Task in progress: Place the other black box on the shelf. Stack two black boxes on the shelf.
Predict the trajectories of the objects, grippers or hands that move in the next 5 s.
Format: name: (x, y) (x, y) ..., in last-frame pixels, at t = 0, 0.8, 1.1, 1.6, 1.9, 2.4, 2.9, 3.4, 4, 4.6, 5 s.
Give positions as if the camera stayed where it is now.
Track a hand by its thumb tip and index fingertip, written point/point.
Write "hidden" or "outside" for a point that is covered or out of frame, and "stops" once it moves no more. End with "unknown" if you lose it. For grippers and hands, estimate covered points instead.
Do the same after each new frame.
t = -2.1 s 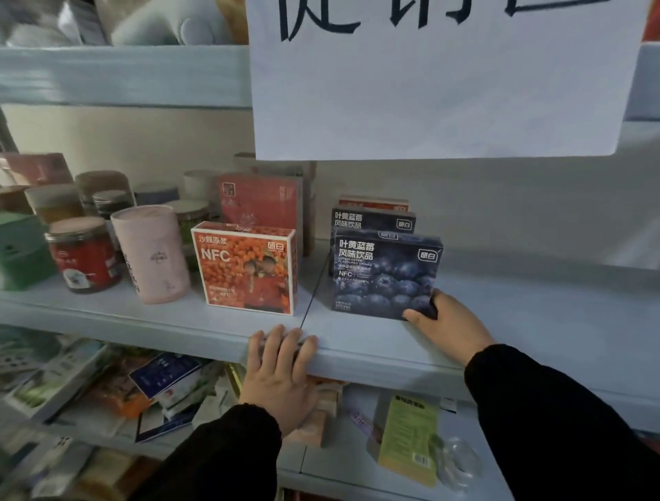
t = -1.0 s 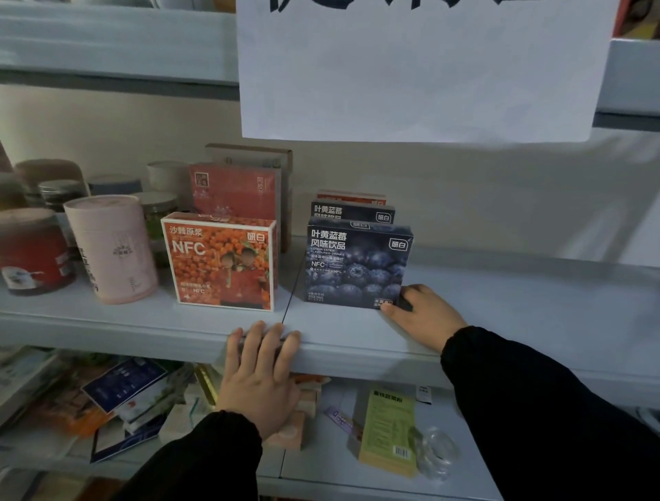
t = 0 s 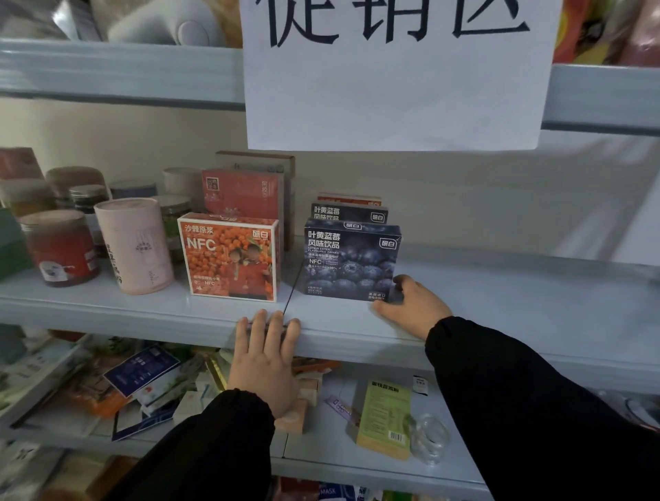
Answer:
dark blueberry drink box: hidden hidden hidden outside outside outside outside outside outside outside (543, 279)
left hand: (288, 382)/(287, 328) (298, 367)/(292, 312) (315, 407)/(296, 339) outside outside outside outside outside outside (595, 393)/(586, 375) (443, 358)/(449, 313)
right hand: (374, 300)/(395, 278) (396, 321)/(409, 304) (398, 412)/(417, 353) outside outside outside outside outside outside outside (549, 314)/(558, 299)

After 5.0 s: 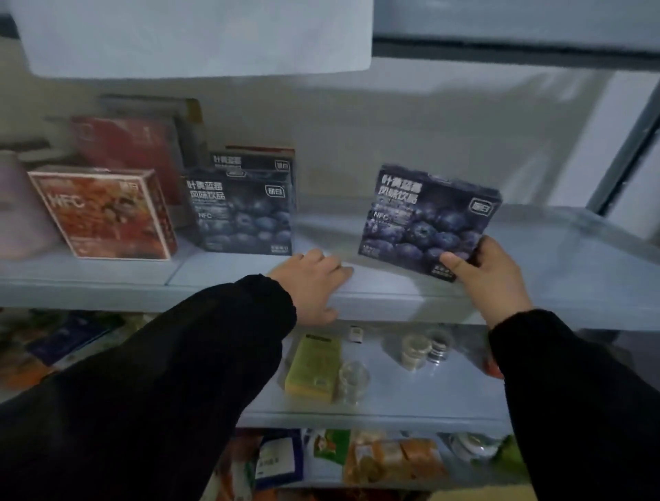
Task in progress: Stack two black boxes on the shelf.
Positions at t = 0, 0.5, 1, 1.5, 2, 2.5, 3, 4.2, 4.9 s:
dark blueberry drink box: (428, 223) (373, 195) (351, 182) (351, 180) (352, 180) (350, 180) (348, 170) stops
left hand: (338, 307)/(350, 263) (341, 308)/(361, 259) (340, 311)/(358, 262) (342, 310)/(360, 258) (339, 309)/(361, 259) (346, 306)/(361, 258) (342, 308)/(363, 259) (443, 469)/(470, 431) outside
right hand: (440, 259)/(451, 243) (390, 224)/(397, 211) (364, 208)/(372, 202) (364, 209)/(373, 204) (362, 208)/(369, 209) (367, 214)/(381, 201) (374, 234)/(385, 222) outside outside

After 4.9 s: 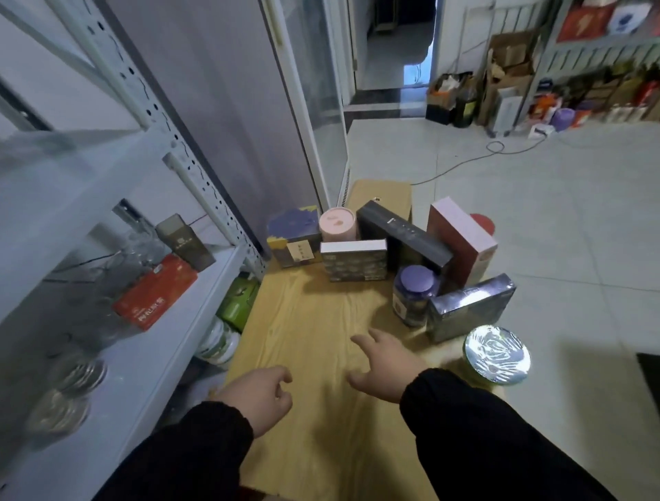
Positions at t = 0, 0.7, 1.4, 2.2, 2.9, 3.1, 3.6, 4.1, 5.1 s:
dark blueberry drink box: (354, 260) (359, 257) (299, 355) outside outside outside outside outside outside
left hand: (291, 387)/(294, 374) (353, 272)/(359, 245) (289, 343)/(286, 337) outside outside outside outside outside outside
right hand: (347, 374)/(354, 333) (378, 371)/(384, 356) (332, 375)/(335, 359) outside outside outside outside outside outside

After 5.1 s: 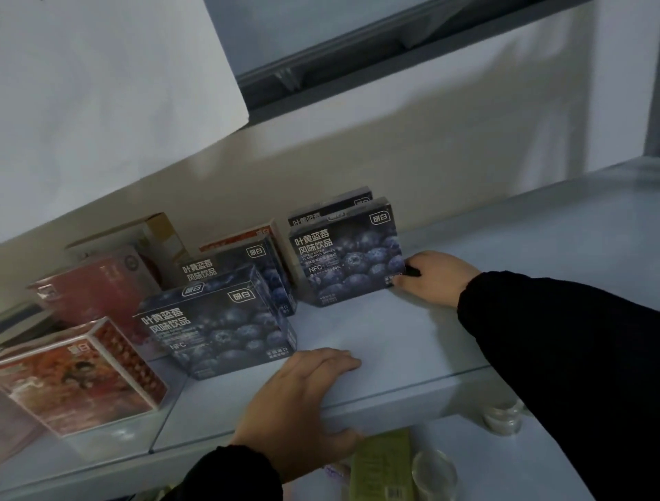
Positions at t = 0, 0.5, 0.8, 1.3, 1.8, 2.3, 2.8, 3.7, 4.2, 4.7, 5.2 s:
dark blueberry drink box: hidden hidden hidden hidden hidden hidden hidden hidden hidden outside (447, 407)
left hand: (356, 438)/(360, 365) (356, 436)/(358, 362) (358, 430)/(357, 352) (355, 437)/(363, 350) outside/(375, 436) outside unknown
right hand: (392, 276)/(409, 286) (395, 287)/(414, 278) (406, 307)/(430, 273) (430, 351)/(453, 318) outside unknown

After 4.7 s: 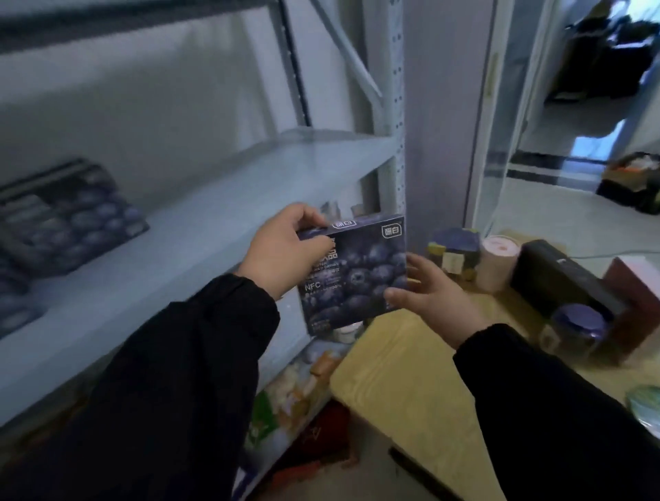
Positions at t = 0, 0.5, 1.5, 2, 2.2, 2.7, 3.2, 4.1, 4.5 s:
dark blueberry drink box: (353, 274) (151, 287) (110, 229) (109, 229) (108, 230) (106, 230) (104, 231) (96, 233) (95, 234)
left hand: (329, 242)/(326, 230) (4, 320)/(17, 303) (64, 359)/(58, 329) (57, 357)/(55, 322) (55, 356)/(54, 321) (55, 355)/(55, 321) (53, 356)/(55, 323) (65, 364)/(50, 333) (63, 365)/(50, 337)
right hand: (378, 293)/(391, 259) (195, 305)/(193, 278) (154, 245)/(157, 234) (153, 251)/(156, 241) (152, 251)/(154, 242) (155, 251)/(160, 246) (154, 254)/(164, 247) (150, 250)/(172, 241) (166, 258)/(194, 238)

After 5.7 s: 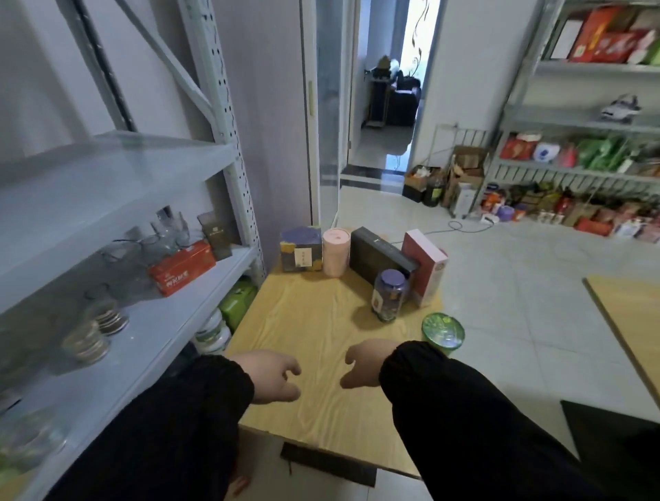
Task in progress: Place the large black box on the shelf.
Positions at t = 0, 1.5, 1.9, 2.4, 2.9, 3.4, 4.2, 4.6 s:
large black box with walnut picture: (381, 258) (385, 246) (390, 230) (382, 197) (297, 298) (124, 276) (64, 168) (25, 165)
left hand: (302, 389)/(302, 367) (378, 248)/(390, 246) (383, 224)/(397, 218) (357, 173)/(394, 176) (281, 235)/(304, 238) outside outside outside
right hand: (341, 379)/(354, 361) (387, 308)/(392, 308) (394, 300)/(396, 296) (432, 237)/(432, 225) (326, 258)/(288, 242) (159, 238)/(177, 211) (82, 149)/(111, 132) (65, 174)/(71, 154)

